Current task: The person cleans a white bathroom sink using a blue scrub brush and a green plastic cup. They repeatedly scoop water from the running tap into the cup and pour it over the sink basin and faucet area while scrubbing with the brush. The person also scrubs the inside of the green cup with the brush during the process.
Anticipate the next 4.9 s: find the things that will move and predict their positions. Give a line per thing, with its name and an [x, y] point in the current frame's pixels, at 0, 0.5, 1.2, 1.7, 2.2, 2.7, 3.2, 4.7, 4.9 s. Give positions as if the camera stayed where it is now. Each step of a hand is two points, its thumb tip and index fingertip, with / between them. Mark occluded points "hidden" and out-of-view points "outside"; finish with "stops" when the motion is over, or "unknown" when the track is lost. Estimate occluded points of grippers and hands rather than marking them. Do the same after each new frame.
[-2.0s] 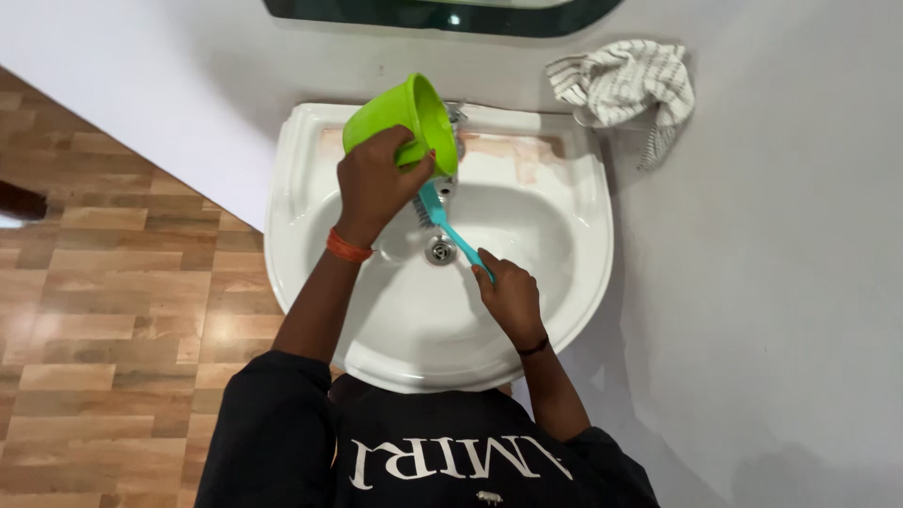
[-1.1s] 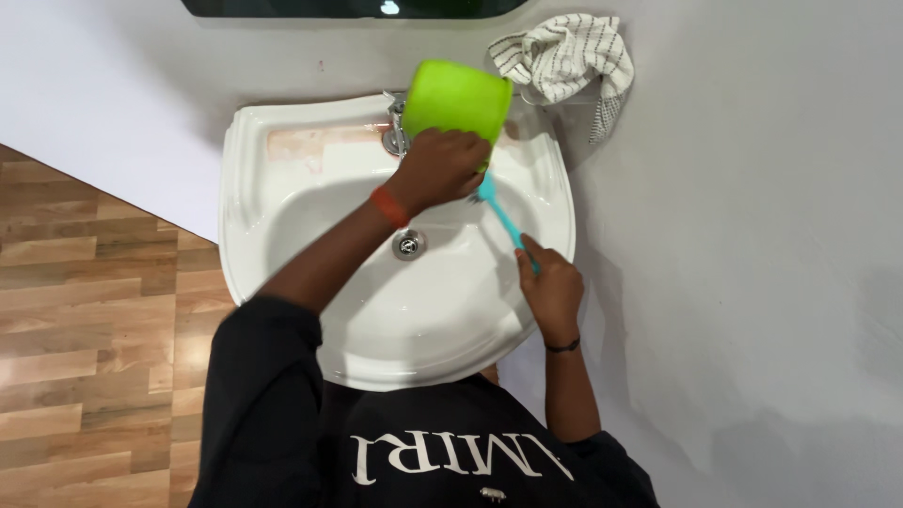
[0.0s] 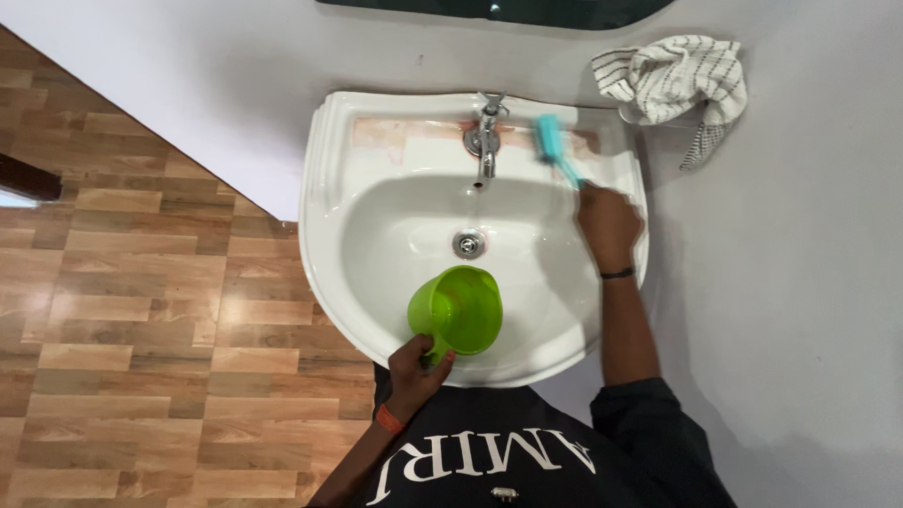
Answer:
green plastic cup: [456, 310] [449, 305] [450, 307] [447, 301] [447, 300] [445, 299] [441, 300] [435, 297] [435, 295]
blue scrub brush: [563, 164] [579, 158] [587, 193] [582, 203] [555, 213] [536, 222] [542, 239] [423, 204] [427, 203]
left hand: [453, 351]/[433, 351] [451, 343]/[433, 339] [452, 341]/[435, 335] [450, 338]/[433, 334] [452, 336]/[435, 331] [452, 335]/[435, 331] [449, 334]/[432, 329] [448, 327]/[431, 322] [448, 327]/[430, 322]
right hand: [586, 193]/[585, 189] [600, 174]/[597, 183] [595, 219]/[597, 218] [582, 249]/[592, 239] [555, 261]/[565, 244] [557, 273]/[564, 252] [577, 258]/[574, 248] [454, 244]/[451, 226] [461, 244]/[456, 225]

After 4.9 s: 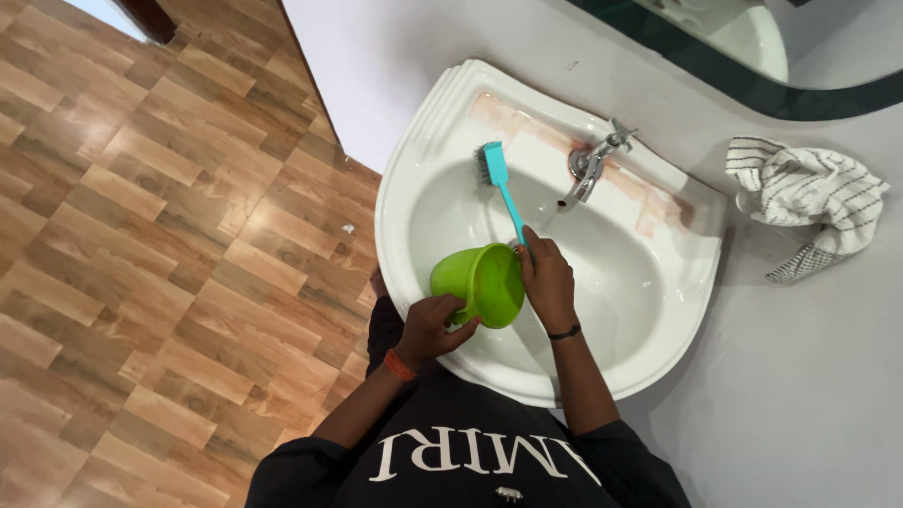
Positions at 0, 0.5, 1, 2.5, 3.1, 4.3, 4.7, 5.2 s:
blue scrub brush: [506, 196] [508, 195] [510, 196] [512, 196] [513, 196] [548, 168] [570, 170] [506, 126]
right hand: [521, 249]/[524, 229] [525, 246]/[527, 227] [526, 246]/[529, 226] [526, 249]/[532, 226] [527, 249]/[533, 226] [556, 207]/[560, 194] [574, 204]/[576, 201] [530, 151]/[529, 147]

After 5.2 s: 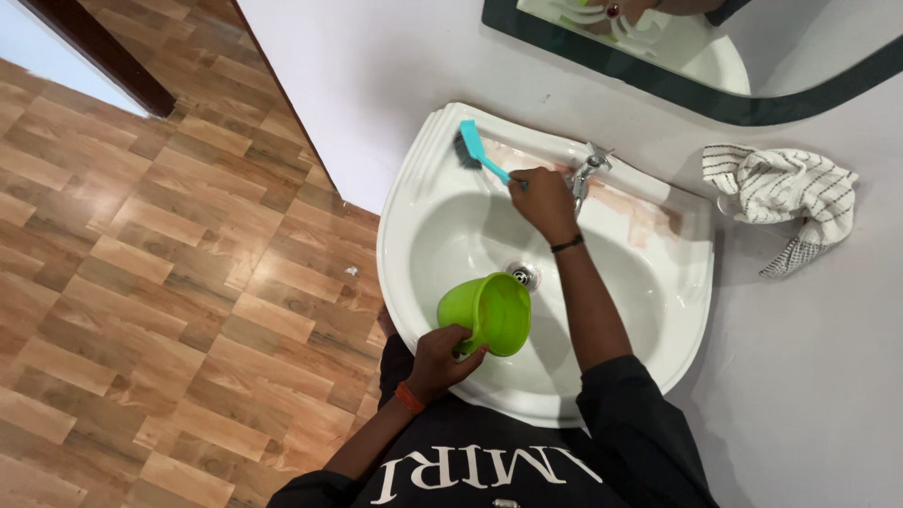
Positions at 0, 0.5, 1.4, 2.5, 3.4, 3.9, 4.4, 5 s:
blue scrub brush: [488, 162] [558, 182] [517, 163] [495, 187] [520, 148] [530, 151] [495, 163] [507, 159]
right hand: [512, 183]/[511, 180] [572, 199]/[575, 204] [543, 190]/[543, 189] [544, 199]/[535, 190] [549, 175]/[547, 161] [571, 184]/[568, 170] [531, 188]/[528, 179] [538, 184]/[538, 174]

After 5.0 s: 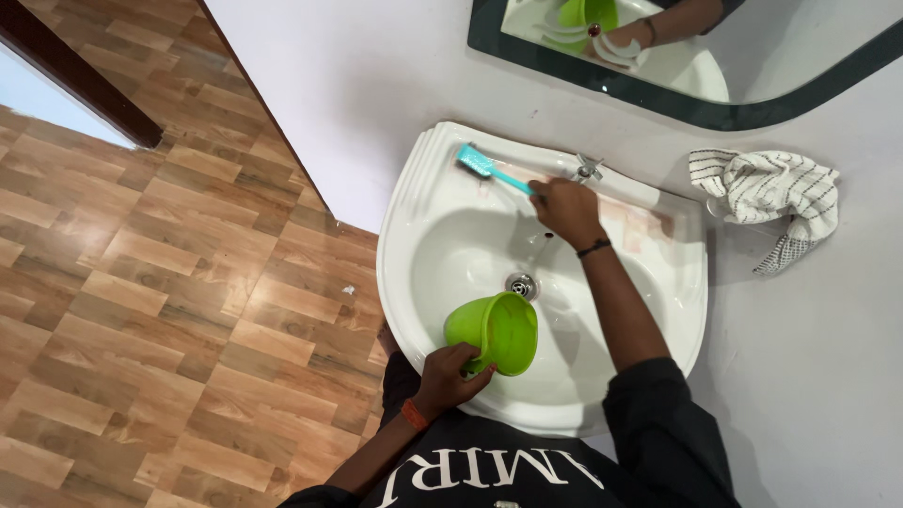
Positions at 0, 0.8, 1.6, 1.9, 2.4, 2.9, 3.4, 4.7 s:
blue scrub brush: [501, 175] [506, 172] [509, 173] [496, 203] [514, 172] [531, 186] [492, 171] [529, 181]
right hand: [533, 198]/[531, 189] [535, 193]/[533, 190] [541, 194]/[539, 189] [540, 216]/[533, 206] [549, 189]/[544, 189] [573, 211]/[567, 201] [525, 189]/[517, 180] [557, 205]/[556, 200]

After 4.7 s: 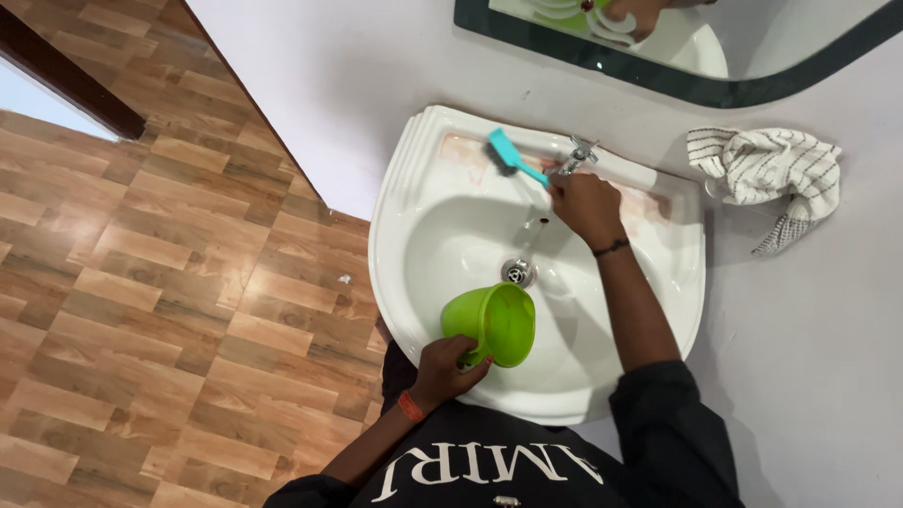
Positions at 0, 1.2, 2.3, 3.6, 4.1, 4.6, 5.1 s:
blue scrub brush: [523, 167] [479, 169] [498, 218] [496, 261] [508, 250] [519, 253] [540, 260]
right hand: [553, 190]/[552, 185] [511, 195]/[511, 196] [534, 257]/[529, 240] [540, 263]/[534, 253] [547, 258]/[543, 248] [553, 258]/[551, 250] [573, 264]/[573, 255]

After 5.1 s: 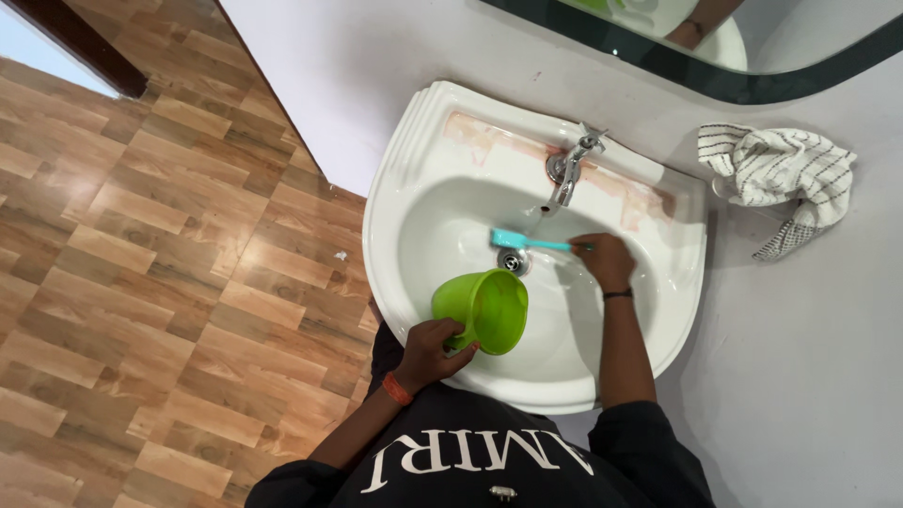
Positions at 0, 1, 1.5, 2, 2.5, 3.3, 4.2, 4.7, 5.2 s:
green plastic cup: [481, 312] [482, 315] [484, 318] [485, 320] [487, 328] [489, 330] [485, 324] [487, 316] [489, 291]
blue scrub brush: [536, 244] [503, 247] [473, 259] [526, 287] [549, 287] [486, 283] [513, 283] [465, 267] [483, 282]
left hand: [475, 346]/[460, 334] [472, 352]/[458, 340] [473, 352]/[458, 341] [474, 354]/[460, 343] [472, 360]/[458, 348] [472, 361]/[458, 350] [470, 358]/[456, 348] [466, 343]/[454, 333] [459, 304]/[451, 308]
right hand: [570, 250]/[570, 241] [540, 253]/[543, 248] [520, 269]/[520, 261] [549, 282]/[546, 279] [588, 285]/[592, 283] [531, 284]/[525, 278] [553, 282]/[551, 276] [517, 274]/[510, 265] [533, 286]/[525, 282]

